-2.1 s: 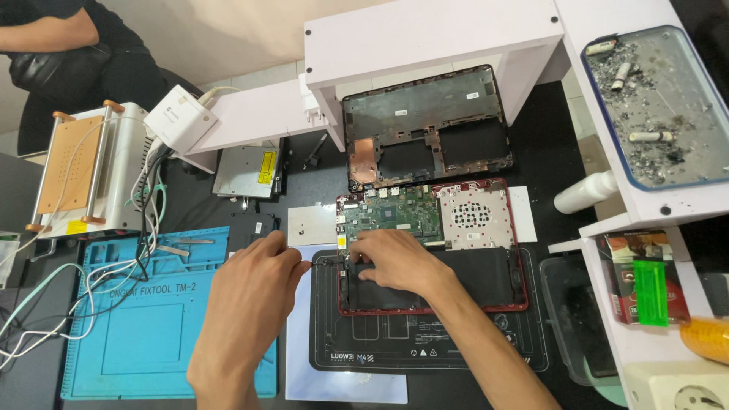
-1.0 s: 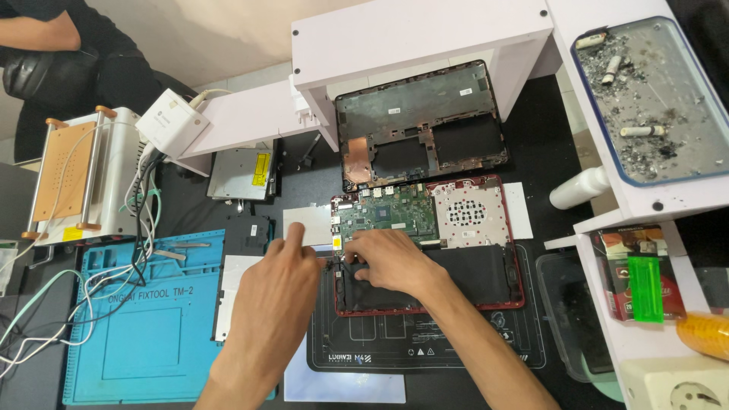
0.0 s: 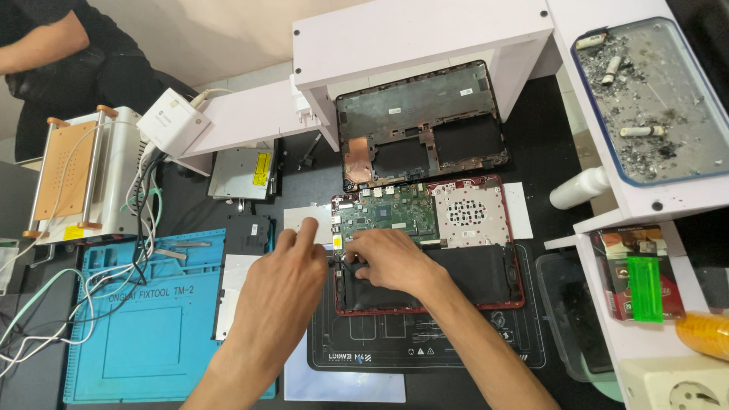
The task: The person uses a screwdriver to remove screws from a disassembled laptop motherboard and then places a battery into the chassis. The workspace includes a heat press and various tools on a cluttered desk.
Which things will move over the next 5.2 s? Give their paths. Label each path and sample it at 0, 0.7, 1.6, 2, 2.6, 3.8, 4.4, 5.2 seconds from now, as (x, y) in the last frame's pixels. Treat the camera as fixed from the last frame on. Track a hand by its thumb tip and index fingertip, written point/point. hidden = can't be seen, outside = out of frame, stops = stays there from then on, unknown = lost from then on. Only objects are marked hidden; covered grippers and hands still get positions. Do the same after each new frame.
black-handled precision screwdriver: (335, 257) (337, 259) (328, 239) (324, 229) (384, 198) (383, 199) (385, 206) (386, 205)
left hand: (302, 277)/(303, 270) (300, 282)/(304, 260) (309, 277)/(315, 262) (306, 228)/(294, 234) (368, 205)/(362, 199) (364, 195)/(360, 205) (359, 198)/(361, 218) (372, 207)/(365, 211)
right hand: (360, 278)/(357, 263) (361, 278)/(356, 261) (361, 276)/(356, 261) (386, 230)/(383, 214) (466, 190)/(467, 178) (451, 204)/(452, 184) (453, 205)/(451, 188) (430, 216)/(436, 199)

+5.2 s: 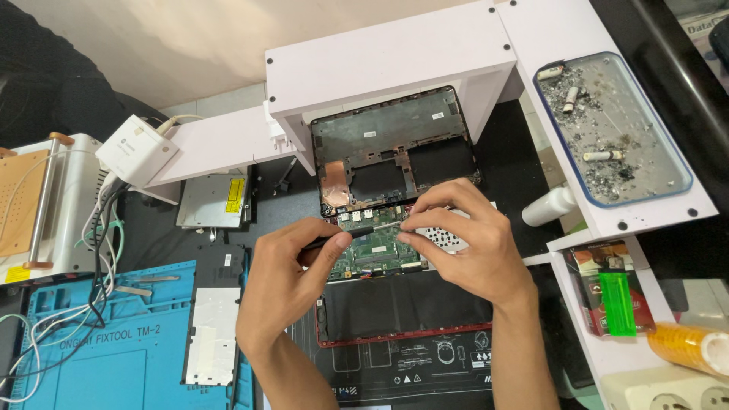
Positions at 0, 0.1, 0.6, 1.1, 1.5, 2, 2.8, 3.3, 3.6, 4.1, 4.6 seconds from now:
black-handled precision screwdriver: (360, 231) (360, 232) (361, 228) (358, 229) (336, 224) (348, 233) (351, 232) (451, 244) (484, 247) (493, 251) hidden
left hand: (346, 234)/(339, 238) (347, 234)/(338, 239) (349, 232)/(341, 240) (345, 230)/(337, 234) (316, 228)/(310, 229) (330, 237)/(325, 234) (336, 242)/(328, 228) (438, 242)/(430, 240) (473, 246)/(455, 249) (463, 250)/(467, 247) (490, 268)/(488, 251)
right hand: (403, 240)/(407, 224) (403, 239)/(409, 225) (406, 233)/(408, 222) (408, 230)/(409, 218) (457, 196)/(464, 191) (453, 206)/(468, 196) (455, 218)/(464, 194) (476, 272)/(483, 250) (474, 276)/(484, 257) (469, 276)/(479, 257) (477, 279)/(489, 245)

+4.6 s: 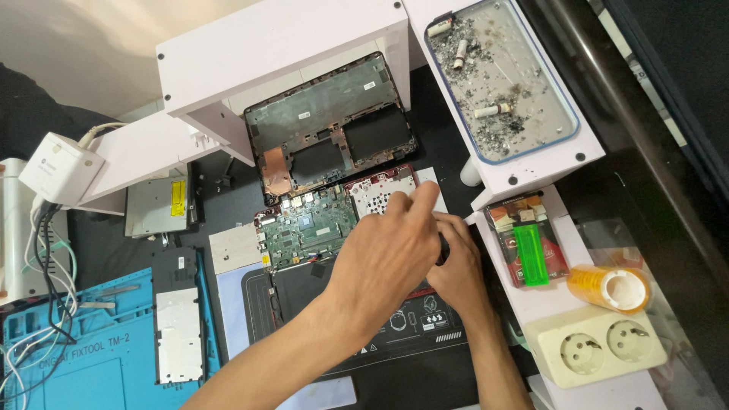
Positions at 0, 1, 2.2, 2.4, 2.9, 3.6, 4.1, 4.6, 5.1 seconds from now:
black-handled precision screwdriver: hidden hidden (290, 247) (199, 279) (224, 318) (209, 324) stops
left hand: (408, 244)/(404, 227) (419, 241)/(416, 226) (293, 242)/(285, 240) (204, 296)/(212, 298) (237, 335)/(234, 338) (274, 311)/(256, 300) (308, 272)/(303, 253) stops
right hand: (418, 252)/(426, 217) (415, 251)/(427, 221) (414, 246)/(423, 231) (423, 239)/(421, 232) (413, 241)/(415, 230) (392, 260)/(404, 238) (344, 274)/(341, 253) (325, 275)/(318, 261) (326, 276)/(319, 262)

